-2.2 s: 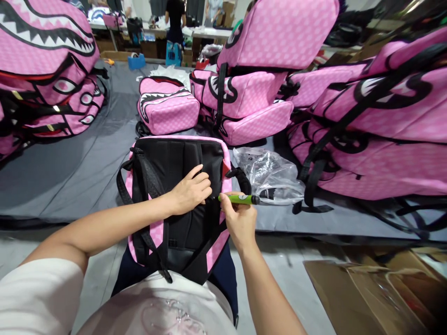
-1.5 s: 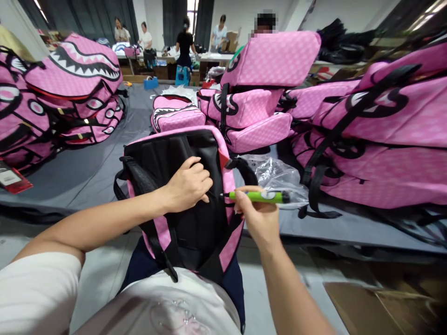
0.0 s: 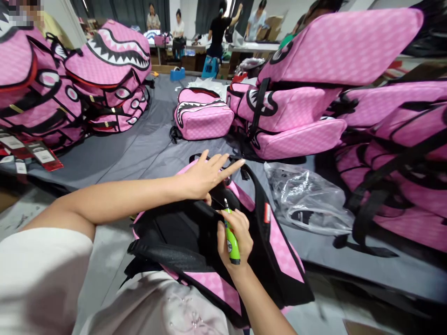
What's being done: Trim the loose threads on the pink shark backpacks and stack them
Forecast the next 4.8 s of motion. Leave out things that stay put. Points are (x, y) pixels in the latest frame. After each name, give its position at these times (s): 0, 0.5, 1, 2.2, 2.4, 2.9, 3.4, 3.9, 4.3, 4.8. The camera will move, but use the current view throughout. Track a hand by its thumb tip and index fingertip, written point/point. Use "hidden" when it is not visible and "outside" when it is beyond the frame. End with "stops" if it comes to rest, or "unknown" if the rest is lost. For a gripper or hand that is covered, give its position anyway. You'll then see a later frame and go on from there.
pink shark backpack with black back panel: (213, 240) (211, 237) (207, 234) (206, 233) (206, 233) (206, 231) (206, 231) (210, 225) (212, 224) (214, 224)
green pen-shaped thread burner: (232, 238) (239, 222) (237, 210) (233, 209) (232, 208) (233, 208) (232, 207) (232, 206) (235, 208) (232, 206)
left hand: (211, 196)/(241, 161) (215, 192)/(240, 164) (217, 187)/(238, 164) stops
right hand: (220, 224)/(219, 213) (228, 216)/(233, 201) (224, 205)/(222, 203) (227, 208)/(219, 203) (228, 208)/(218, 203) (227, 207)/(219, 202) (222, 206)/(221, 201) (230, 208)/(222, 202) stops

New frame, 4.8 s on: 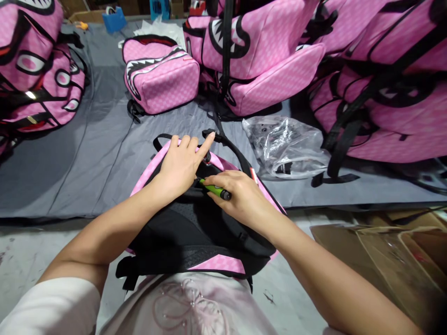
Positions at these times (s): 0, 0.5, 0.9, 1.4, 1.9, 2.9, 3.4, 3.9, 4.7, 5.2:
pink shark backpack with black back panel: (201, 214) (200, 216) (207, 226) (215, 232) (214, 232) (204, 220) (207, 217) (209, 218) (206, 216) (206, 215)
green pen-shaped thread burner: (215, 189) (214, 189) (208, 195) (206, 198) (202, 194) (190, 186) (190, 185) (200, 184) (194, 185) (192, 185)
left hand: (195, 168)/(212, 134) (195, 171)/(212, 134) (177, 187)/(199, 134) (172, 179)/(200, 139) (162, 179)/(184, 132) (165, 172)/(183, 137) stops
right hand: (211, 192)/(202, 187) (212, 192)/(203, 187) (204, 197)/(197, 192) (202, 200)/(195, 195) (197, 196)/(191, 189) (183, 188)/(178, 182) (184, 187)/(179, 181) (193, 187)/(186, 180) (194, 188)/(182, 181) (190, 188)/(181, 180)

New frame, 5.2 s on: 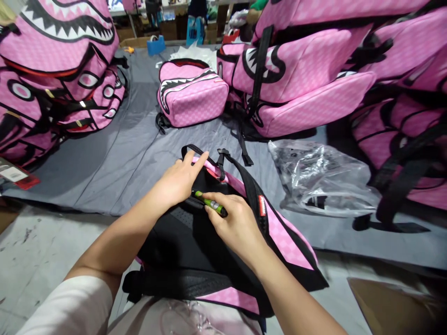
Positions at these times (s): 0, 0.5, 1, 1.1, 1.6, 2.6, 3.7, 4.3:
pink shark backpack with black back panel: (222, 238) (222, 238) (220, 239) (222, 238) (216, 240) (215, 240) (203, 257) (193, 251)
green pen-shaped thread burner: (211, 204) (213, 204) (211, 203) (210, 203) outside hidden hidden hidden
left hand: (187, 182)/(207, 154) (187, 182)/(207, 154) (187, 182)/(207, 154) (186, 183)/(207, 155) (189, 182)/(207, 153) (188, 184)/(207, 155) (179, 204)/(166, 174) (176, 202)/(167, 176)
right hand: (209, 206)/(201, 197) (209, 204)/(201, 195) (207, 204)/(201, 194) (206, 204)/(200, 194) outside unknown

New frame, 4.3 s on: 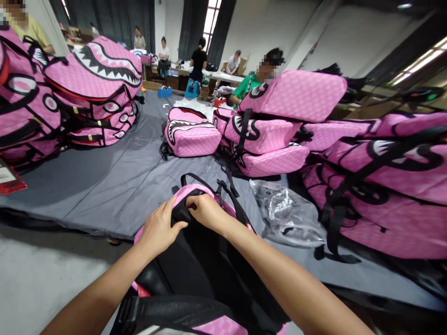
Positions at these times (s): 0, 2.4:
pink shark backpack with black back panel: (203, 265) (208, 110)
left hand: (183, 221)/(178, 196) (174, 195)/(174, 184)
right hand: (192, 208)/(186, 209) (300, 217)/(309, 217)

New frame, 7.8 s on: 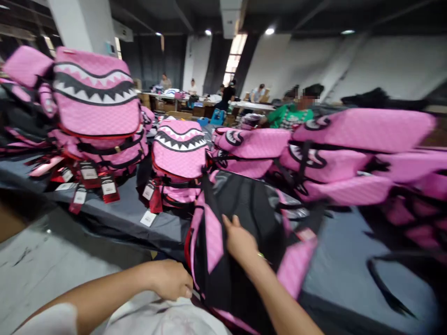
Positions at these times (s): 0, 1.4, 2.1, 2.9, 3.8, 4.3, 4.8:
green pen-shaped thread burner: hidden hidden (307, 271) (344, 293) (336, 286) (333, 282) (335, 281)
pink shark backpack with black back panel: (248, 251) (235, 237) (253, 228) (245, 230) (247, 224) stops
left hand: (204, 293)/(201, 291) (286, 210)/(276, 204) (279, 276)/(271, 276) (287, 255)/(290, 248) (296, 252)/(288, 252) stops
right hand: (234, 228)/(229, 216) (273, 265)/(299, 264) (296, 254)/(292, 245) (321, 261)/(311, 271) (314, 259)/(305, 266) stops

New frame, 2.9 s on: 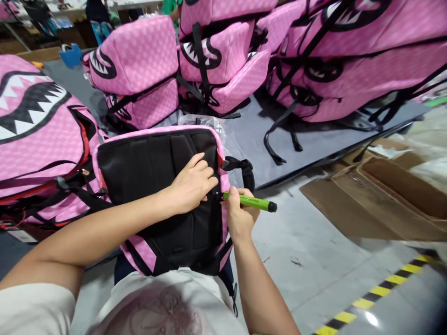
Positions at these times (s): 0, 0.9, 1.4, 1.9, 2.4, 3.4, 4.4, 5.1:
green pen-shaped thread burner: (250, 201) (245, 198) (242, 197) (243, 196) (246, 197) (248, 194) (242, 212) hidden
pink shark backpack with black back panel: (164, 200) (161, 195) (161, 196) (160, 194) (161, 192) (160, 190) (156, 199) (180, 210)
left hand: (208, 194)/(208, 186) (211, 192)/(206, 194) (210, 191)/(205, 195) (209, 192)/(204, 196) (210, 192)/(206, 195) (209, 192)/(206, 196) (207, 200)/(202, 202) (204, 214)/(203, 198)
right hand: (230, 184)/(227, 195) (225, 186)/(223, 194) (222, 185)/(221, 194) (224, 185)/(223, 195) (225, 186)/(223, 196) (225, 183)/(225, 194) (221, 199)/(220, 204) unknown

